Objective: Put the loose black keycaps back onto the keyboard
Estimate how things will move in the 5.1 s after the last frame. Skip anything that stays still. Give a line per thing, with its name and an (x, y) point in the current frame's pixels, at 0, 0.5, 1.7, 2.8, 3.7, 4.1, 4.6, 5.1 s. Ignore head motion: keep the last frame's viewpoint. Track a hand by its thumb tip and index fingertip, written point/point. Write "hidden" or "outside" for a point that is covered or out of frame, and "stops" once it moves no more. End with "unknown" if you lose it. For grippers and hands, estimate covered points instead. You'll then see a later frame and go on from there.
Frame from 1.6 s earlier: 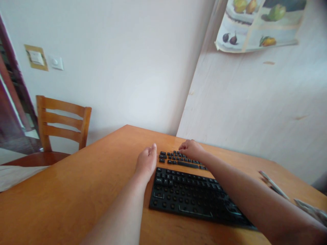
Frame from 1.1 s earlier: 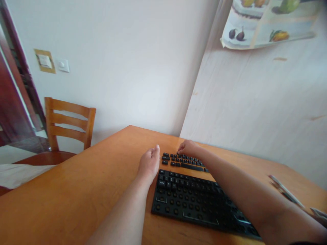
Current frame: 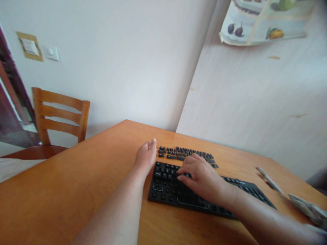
small black keycap: (175, 148) (175, 148) (175, 148) (178, 147) (178, 149) (182, 177) stops
right hand: (180, 177)/(179, 178) (177, 179)/(180, 183) (185, 186)/(181, 188) (179, 148)/(179, 147) (181, 151)/(182, 154) (184, 181)/(184, 181) (183, 181)/(185, 184) (182, 180)/(184, 186)

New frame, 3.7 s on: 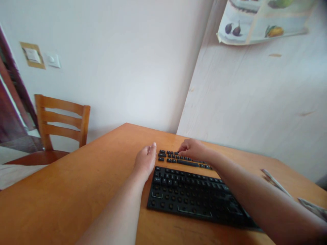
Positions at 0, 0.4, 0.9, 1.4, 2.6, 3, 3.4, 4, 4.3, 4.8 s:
small black keycap: (178, 152) (182, 183) (181, 184) (181, 185) (183, 182) stops
left hand: (154, 145)/(156, 152) (155, 144)/(157, 151) (154, 144)/(157, 152) (155, 144)/(157, 152) (156, 142)/(157, 150) (164, 147)/(161, 156) (162, 146)/(159, 155) (157, 144)/(155, 151) (157, 145)/(154, 151) (154, 145)/(152, 151)
right hand: (181, 154)/(182, 157) (185, 187)/(185, 187) (184, 186)/(186, 190) (182, 186)/(185, 192) (214, 224)/(205, 178) (228, 230)/(215, 174) (223, 226)/(210, 170) (265, 148)/(251, 140) (272, 153)/(258, 157) (256, 158)/(256, 166)

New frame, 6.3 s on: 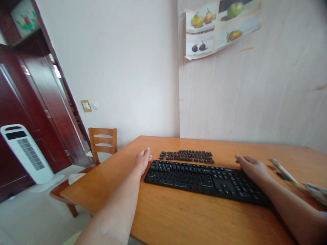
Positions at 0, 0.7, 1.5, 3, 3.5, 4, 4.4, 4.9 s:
left hand: (149, 148)/(151, 154) (156, 146)/(154, 151) (178, 150)/(181, 151) (177, 148)/(177, 148) stops

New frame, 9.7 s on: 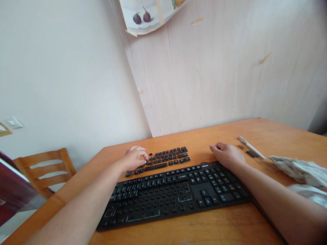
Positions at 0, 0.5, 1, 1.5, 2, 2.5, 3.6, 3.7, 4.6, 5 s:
small black keycap: (151, 154) (151, 154) (150, 154) (151, 155) (152, 155) (152, 154) (138, 187) (139, 190) (141, 191) (140, 192)
left hand: (144, 162)/(147, 161) (144, 158)/(145, 158) (150, 152)/(150, 153) (150, 154)/(150, 155) (151, 156)/(151, 155) (151, 155)/(151, 155) (137, 190)/(138, 188) (137, 193)/(139, 191) (139, 194)/(142, 192) (138, 195)/(143, 192)

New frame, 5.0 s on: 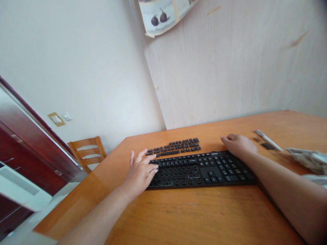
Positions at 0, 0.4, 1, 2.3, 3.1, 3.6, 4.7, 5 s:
left hand: (155, 170)/(159, 170) (156, 170)/(160, 170) (160, 176)/(161, 170) (161, 180)/(158, 173) (165, 144)/(168, 144) (168, 144)/(170, 144) (169, 143)/(169, 143) (168, 141)/(168, 142)

